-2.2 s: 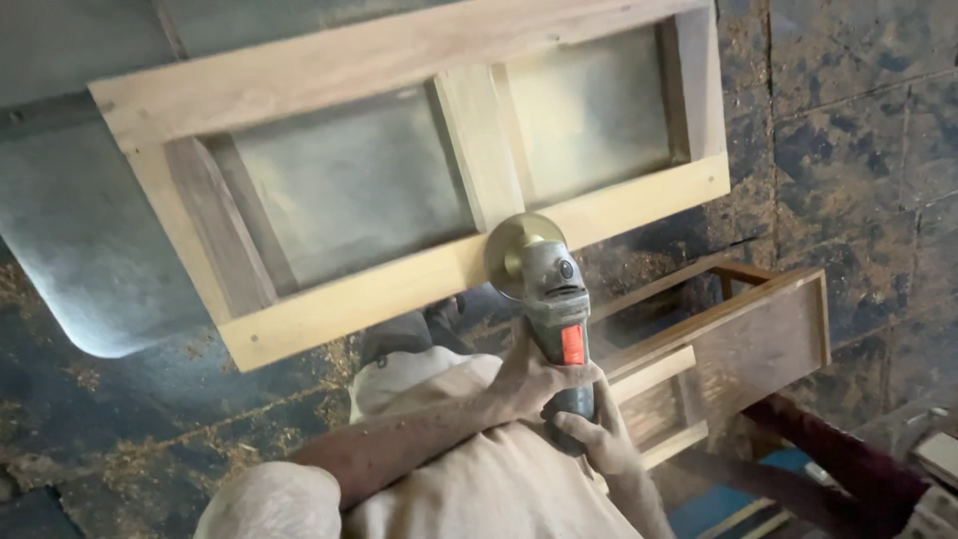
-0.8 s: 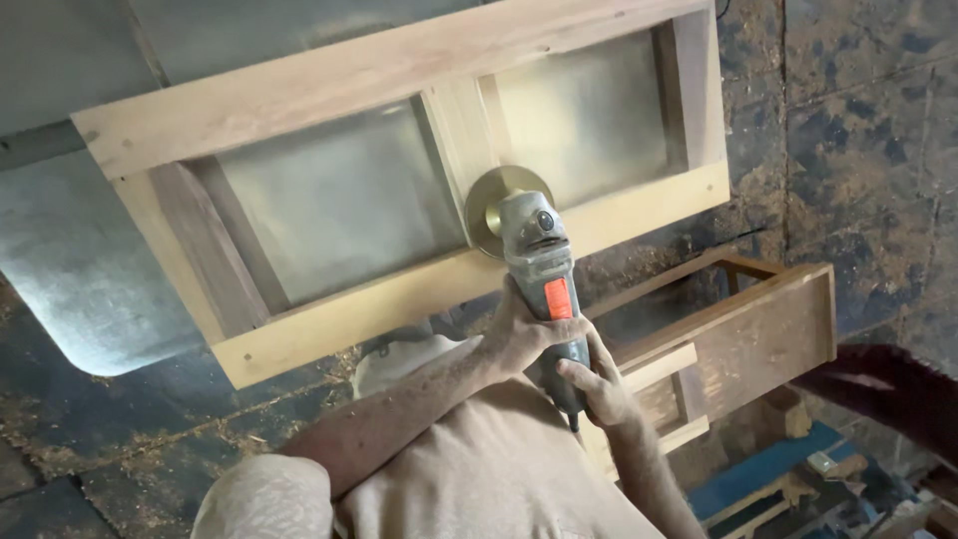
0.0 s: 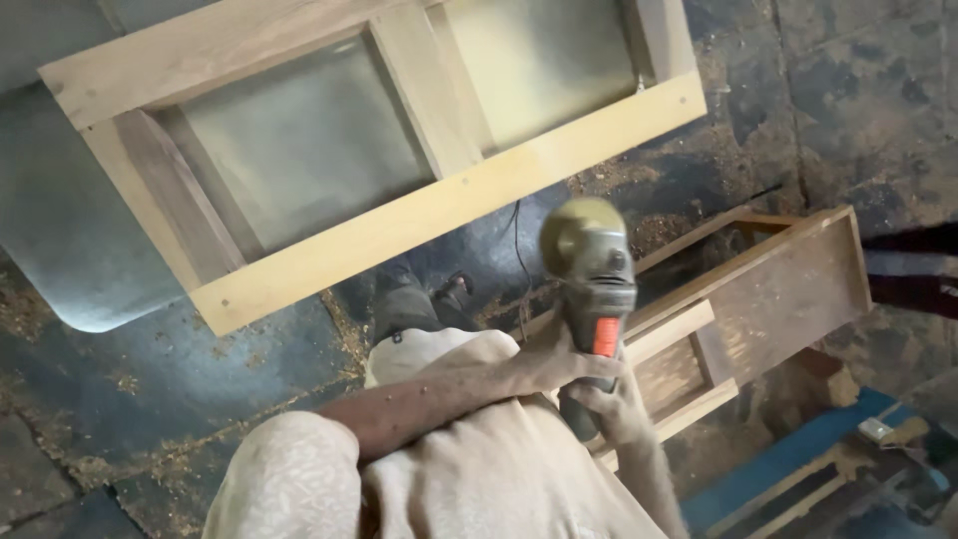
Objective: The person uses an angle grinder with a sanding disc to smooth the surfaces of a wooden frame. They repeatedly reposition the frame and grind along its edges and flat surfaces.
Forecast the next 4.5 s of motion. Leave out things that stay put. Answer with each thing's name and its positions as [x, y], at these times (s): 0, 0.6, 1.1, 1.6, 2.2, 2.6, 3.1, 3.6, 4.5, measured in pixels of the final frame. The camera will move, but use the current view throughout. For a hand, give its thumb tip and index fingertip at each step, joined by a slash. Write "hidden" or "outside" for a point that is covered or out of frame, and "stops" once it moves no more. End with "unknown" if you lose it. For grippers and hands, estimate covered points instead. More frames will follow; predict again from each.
angle grinder with orange switch: [597, 305] [638, 318] [634, 287] [640, 274] [626, 198] [623, 156] outside outside [282, 4]
wooden frame with center crossbar: [427, 93] [380, 39] outside outside outside stops
left hand: [622, 369]/[605, 300] [334, 177]/[333, 111] [259, 95]/outside [277, 117]/[274, 29] [451, 228]/[421, 171] [651, 187]/[619, 157] [665, 15]/outside outside outside
right hand: [578, 392]/[584, 334] [608, 379]/[612, 347] [604, 345]/[606, 316] [611, 330]/[615, 298] [615, 270]/[614, 224] [610, 227]/[610, 184] [618, 77]/[613, 50] [592, 43]/[574, 37] [369, 81]/[356, 48]

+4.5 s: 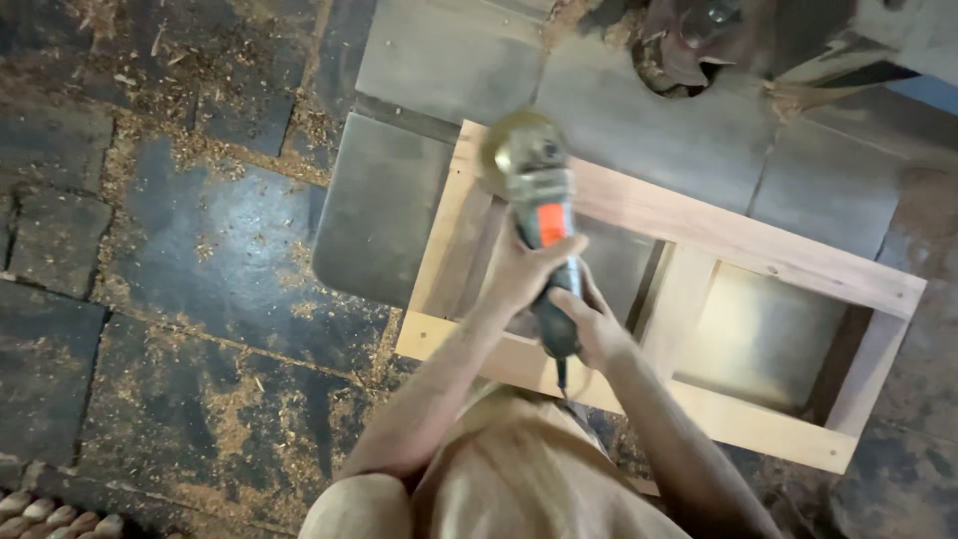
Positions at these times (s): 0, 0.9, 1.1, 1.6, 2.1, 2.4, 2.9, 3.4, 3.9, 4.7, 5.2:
angle grinder with orange switch: [543, 210] [609, 243] [631, 253] [673, 277] [710, 295] [740, 298] [826, 300] [742, 282] [715, 270] [683, 274] [649, 266]
left hand: [577, 240]/[551, 205] [646, 275]/[613, 235] [666, 287]/[629, 244] [706, 314]/[675, 271] [738, 333]/[715, 286] [772, 337]/[754, 287] [859, 339]/[831, 303] [749, 318]/[727, 288] [723, 303]/[705, 273] [696, 312]/[678, 284] [666, 302]/[646, 273]
right hand: [556, 294]/[563, 255] [615, 324]/[618, 281] [634, 332]/[634, 292] [670, 357]/[664, 319] [701, 372]/[701, 331] [719, 371]/[720, 332] [786, 357]/[786, 333] [708, 346]/[712, 319] [689, 344]/[699, 313] [658, 349]/[662, 315] [629, 342]/[630, 311]

